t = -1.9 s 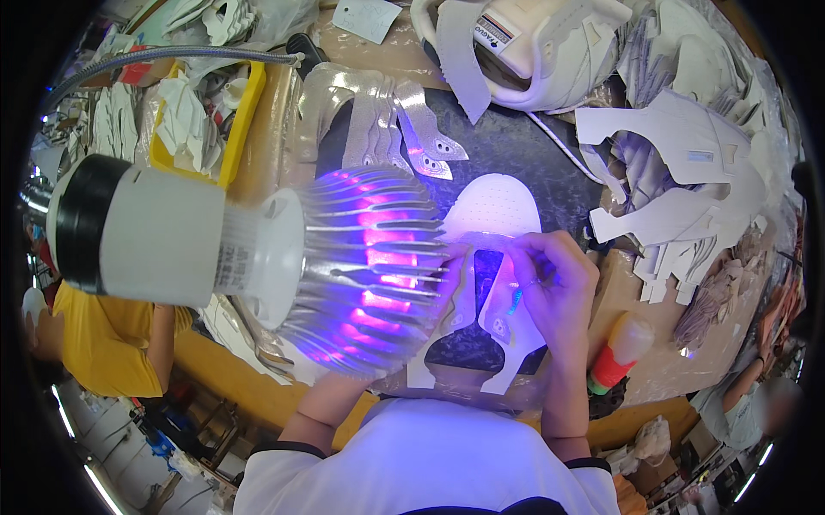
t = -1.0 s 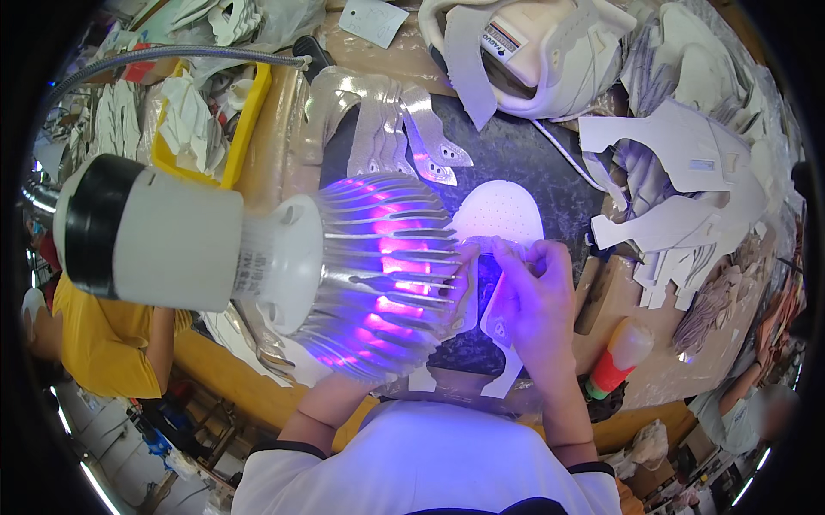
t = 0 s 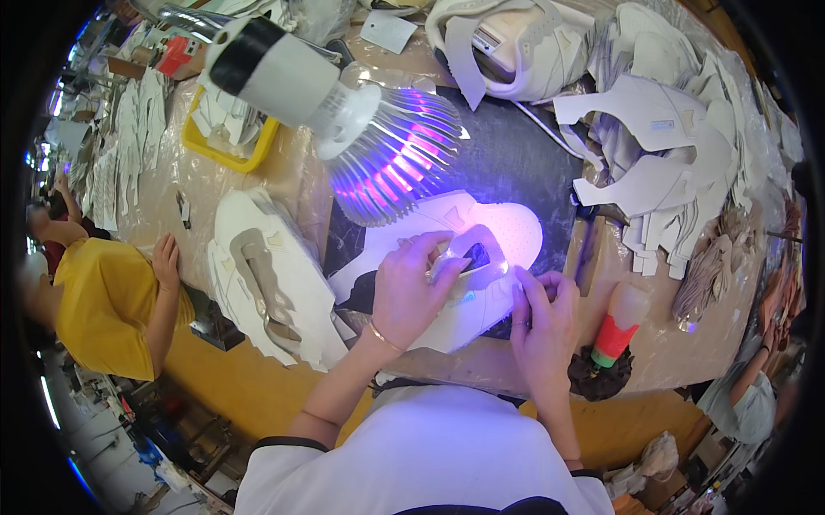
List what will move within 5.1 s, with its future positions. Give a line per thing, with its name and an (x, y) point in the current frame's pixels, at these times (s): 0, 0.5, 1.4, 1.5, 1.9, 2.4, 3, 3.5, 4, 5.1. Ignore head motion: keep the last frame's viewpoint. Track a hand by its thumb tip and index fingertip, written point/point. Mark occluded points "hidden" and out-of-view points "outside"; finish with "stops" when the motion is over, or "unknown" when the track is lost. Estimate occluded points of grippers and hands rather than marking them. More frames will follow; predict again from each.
white shoe upper: (445, 251) (447, 242) (466, 305) (465, 310) (460, 318) (421, 259) (427, 255) (431, 253) stops
silver U-shaped eyelet overlay: (483, 245) (485, 251) hidden hidden hidden (463, 276) (459, 261) (459, 264) (463, 257) (473, 249)
left hand: (458, 264)/(448, 238) (457, 283)/(460, 264) (448, 281)/(449, 258) (447, 282)/(449, 260) (450, 279)/(451, 255) (444, 286)/(437, 271) (433, 302)/(426, 274) (439, 307)/(426, 272) (443, 306)/(431, 272) (434, 306)/(423, 271)
right hand: (523, 297)/(522, 264) (502, 292)/(488, 245) (501, 286)/(489, 240) (500, 284)/(490, 242) (499, 283)/(472, 249) (497, 281)/(475, 249) (500, 289)/(472, 255) (493, 291)/(462, 256) (485, 287)/(447, 267) (465, 306)/(447, 274)

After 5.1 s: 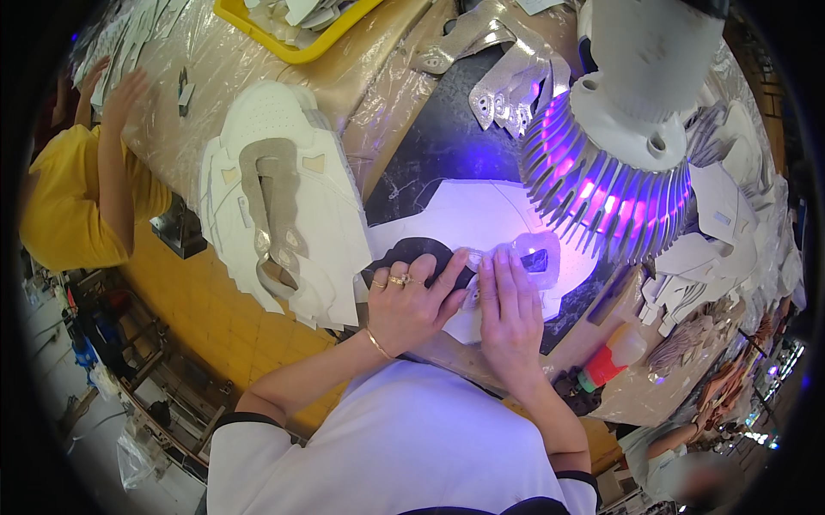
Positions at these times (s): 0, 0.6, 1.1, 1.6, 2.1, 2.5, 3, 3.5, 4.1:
white shoe upper: (480, 232) (481, 228) (477, 230) (481, 230) (480, 229) (486, 225) (490, 256) (485, 245) (495, 230)
silver U-shaped eyelet overlay: (522, 245) (526, 244) (493, 258) (494, 258) (496, 257) (499, 252) (496, 257) (501, 267) (518, 246)
left hand: (459, 288)/(464, 249) (458, 288)/(464, 248) (458, 290)/(463, 250) (458, 290)/(464, 250) (459, 290)/(465, 249) (482, 281)/(491, 242) (480, 283)/(487, 240) (473, 285)/(496, 255) (483, 277)/(506, 237)
right hand: (490, 298)/(487, 261) (495, 291)/(497, 255) (508, 259)/(512, 240) (514, 260)/(518, 247) (510, 269)/(512, 247) (522, 269)/(510, 249) (522, 279)/(512, 256) (525, 284)/(513, 262) (500, 272)/(520, 232)

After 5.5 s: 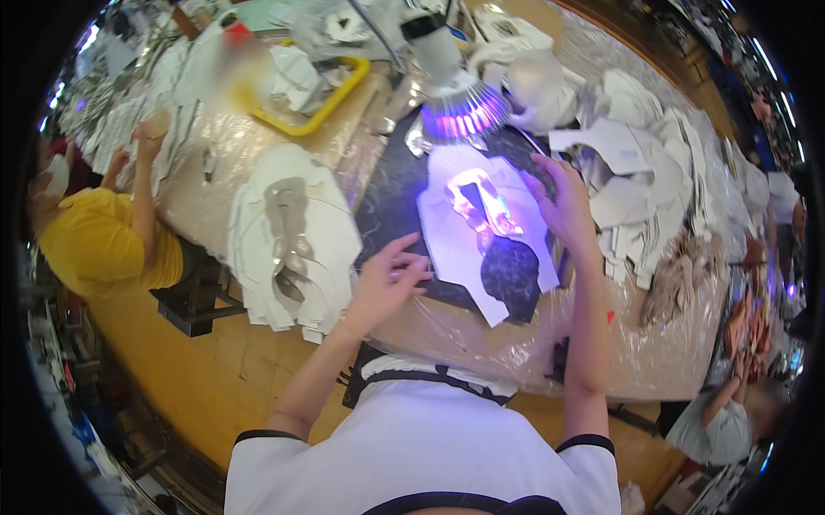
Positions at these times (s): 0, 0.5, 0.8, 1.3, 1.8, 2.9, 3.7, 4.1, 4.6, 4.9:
glue bottle with red band: (611, 309) (611, 309) (611, 309) (611, 309) (611, 309) (634, 308) (695, 361) (647, 292) (585, 240) (546, 214)
dark crumpled rag: (561, 358) (561, 358) (561, 358) (561, 358) (561, 358) (561, 358) (578, 346) (567, 324) (555, 315) (555, 315)
left hand: (422, 262)/(415, 236) (464, 268)/(471, 240) (470, 269)/(481, 239) (470, 270)/(481, 240) (470, 271)/(483, 239) (469, 208)/(462, 207) (541, 372)/(548, 360) (528, 359)/(545, 312) (479, 240)/(470, 229) (462, 217)/(454, 219)
right hand: (535, 183)/(540, 163) (493, 259)/(500, 240) (496, 266)/(492, 249) (498, 271)/(494, 252) (495, 263)/(494, 245) (636, 306)/(634, 286) (704, 350)/(709, 345) (669, 296)/(651, 267) (581, 232)/(594, 221) (509, 218)/(562, 196)

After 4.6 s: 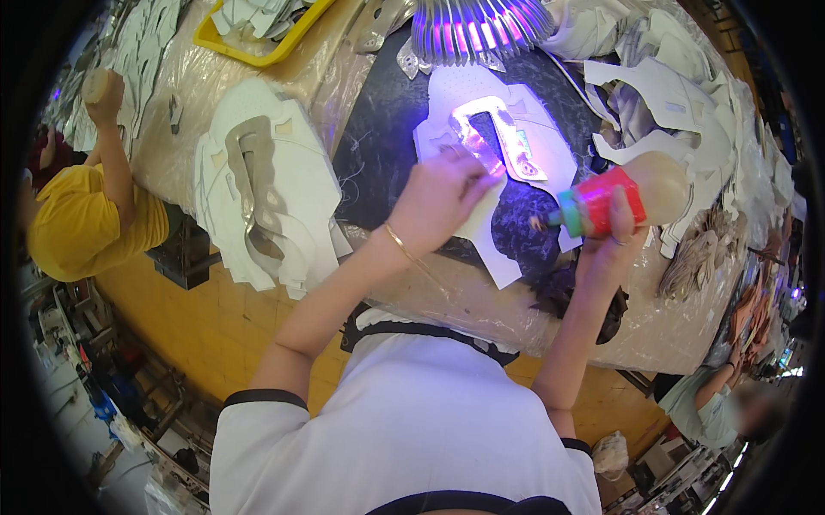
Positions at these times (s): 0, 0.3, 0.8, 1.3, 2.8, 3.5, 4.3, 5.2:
white shoe upper: (494, 174) (494, 174) (494, 174) (494, 174) (494, 174) (492, 167) (472, 172) (460, 168)
silver U-shaped eyelet overlay: (477, 147) (474, 139) (479, 140) (480, 141) (480, 141) (476, 144) (451, 154) (462, 155)
glue bottle with red band: (619, 198) (574, 159) (551, 164) (554, 169) (549, 163) (626, 296) (627, 281) (608, 270)
left hand: (491, 183)/(480, 167) (471, 153)/(461, 154) (483, 146)/(466, 150) (483, 147)/(467, 151) (474, 150)/(462, 152) (495, 228)/(485, 162) (445, 244)/(450, 180) (451, 242)/(450, 180)
right hand: (618, 192)/(630, 177) (532, 162)/(600, 144) (510, 167)/(602, 138) (514, 174)/(583, 143) (512, 165)/(576, 139) (649, 295)/(620, 278) (638, 268)/(636, 263) (463, 179)/(488, 164)

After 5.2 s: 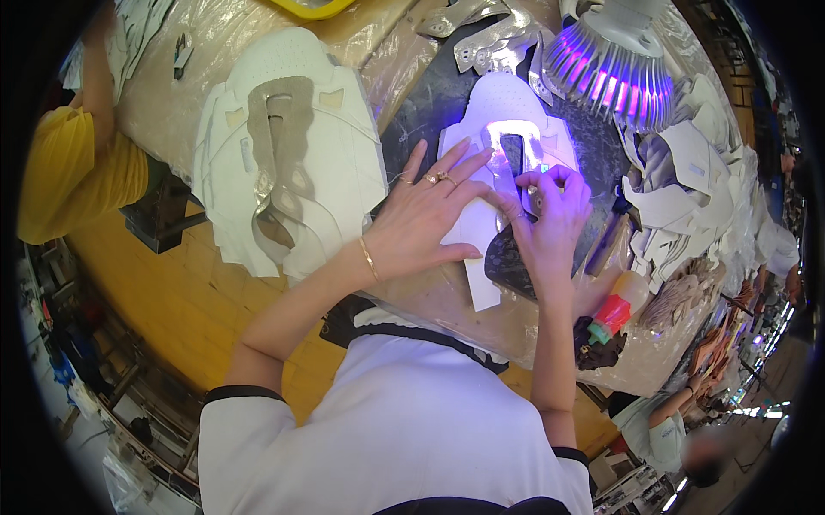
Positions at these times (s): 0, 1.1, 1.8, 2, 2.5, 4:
white shoe upper: (496, 180) (500, 174) (504, 172) (500, 173) (506, 175) (539, 211)
silver U-shaped eyelet overlay: (500, 167) (499, 169) (494, 166) (488, 159) (491, 141) (514, 202)
left hand: (474, 253)/(486, 191) (465, 260)/(490, 230) (466, 254)/(490, 230) (467, 252)/(484, 229) (463, 250)/(467, 228) (461, 199)/(468, 159)
right hand: (499, 193)/(525, 182) (509, 191)/(528, 190) (515, 228)/(509, 187) (508, 222)/(504, 173) (492, 209)/(499, 146) (634, 163)/(639, 155)

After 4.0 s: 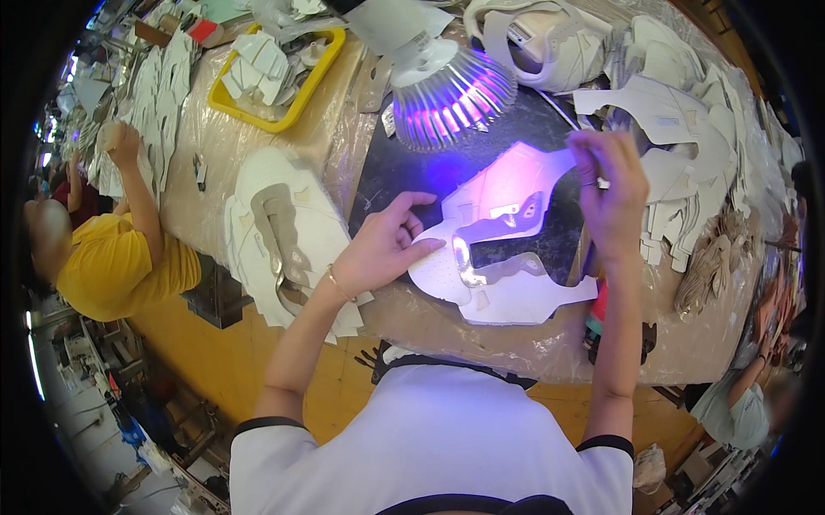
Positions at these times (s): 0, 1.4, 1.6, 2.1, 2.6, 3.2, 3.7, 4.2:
white shoe upper: (496, 232) (472, 242) (469, 243) (468, 247) (478, 252) (480, 257) (508, 211) (505, 211)
silver U-shaped eyelet overlay: (483, 229) (461, 232) (460, 231) (465, 239) (488, 236) (486, 239) (491, 217) (483, 221)
left hand: (433, 241)/(433, 205) (452, 245)/(463, 178) (446, 252)/(454, 199) (453, 262)/(455, 221) (453, 255)/(455, 215) (453, 258)/(472, 220) (476, 239)/(491, 206) (474, 279)/(481, 237)
right hand: (574, 150)/(575, 139) (470, 239)/(480, 227) (478, 220)/(490, 215) (480, 221)/(487, 215) (500, 228)/(512, 219) (497, 225)/(506, 216) stops

